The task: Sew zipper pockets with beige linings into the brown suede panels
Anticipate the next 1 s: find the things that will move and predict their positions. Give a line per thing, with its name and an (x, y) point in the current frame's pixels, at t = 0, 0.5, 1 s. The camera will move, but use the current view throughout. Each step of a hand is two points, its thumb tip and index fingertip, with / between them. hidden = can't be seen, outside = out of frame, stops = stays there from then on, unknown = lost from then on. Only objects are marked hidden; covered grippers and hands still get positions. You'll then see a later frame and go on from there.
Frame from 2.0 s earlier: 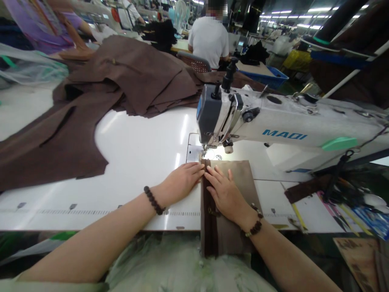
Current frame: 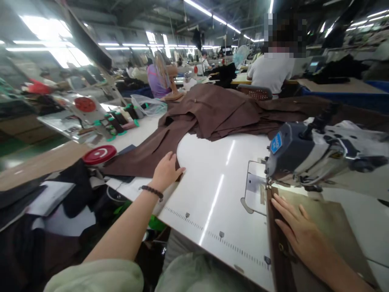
beige pocket lining with zipper: (310, 243) (306, 228) (306, 234)
left hand: (184, 168)/(179, 161) (178, 156)/(174, 154) (165, 137)/(168, 140)

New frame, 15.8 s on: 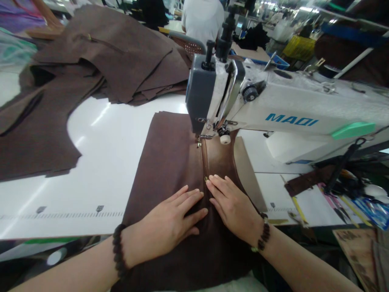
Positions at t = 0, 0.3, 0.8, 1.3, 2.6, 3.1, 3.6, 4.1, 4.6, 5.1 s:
beige pocket lining with zipper: (247, 174) (244, 171) (243, 169) (241, 166) (238, 152) (237, 147) stops
brown suede panel: (194, 195) (193, 187) (192, 184) (192, 182) (188, 152) (187, 141) stops
left hand: (199, 226)/(207, 211) (197, 217)/(205, 205) (195, 213)/(204, 201) (194, 209)/(203, 197) (194, 176)/(202, 171) (194, 168)/(201, 163) (199, 178)/(201, 161) (196, 182)/(201, 164) (199, 186)/(203, 163) (200, 183)/(203, 161)
right hand: (213, 196)/(205, 182) (211, 192)/(204, 177) (209, 189)/(203, 175) (209, 186)/(202, 172) (206, 161)/(202, 149) (209, 153)/(201, 143) (206, 153)/(203, 145) (205, 152)/(203, 145) stops

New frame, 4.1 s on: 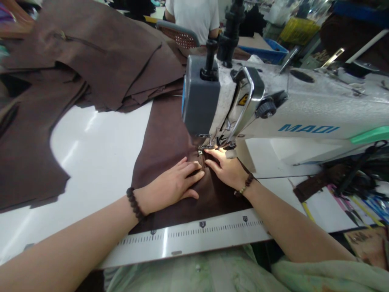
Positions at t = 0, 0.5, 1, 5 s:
beige pocket lining with zipper: (244, 154) (243, 154) (244, 154) (241, 192)
brown suede panel: (185, 151) (185, 150) (184, 150) (242, 153)
left hand: (200, 196)/(204, 174) (203, 200)/(206, 173) (204, 196)/(206, 171) (189, 153)/(198, 150)
right hand: (207, 160)/(204, 152) (208, 159)/(202, 152) (208, 157)/(202, 152) (216, 195)/(212, 182)

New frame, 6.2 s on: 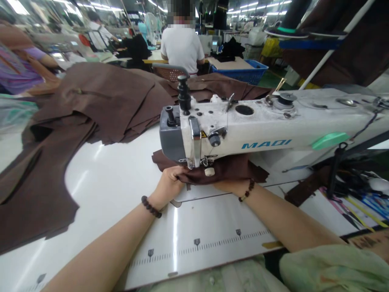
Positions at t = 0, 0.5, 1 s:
brown suede panel: (213, 171) (215, 178) (216, 180)
left hand: (185, 177)/(194, 177) (186, 180)/(195, 182) (196, 184)/(193, 185)

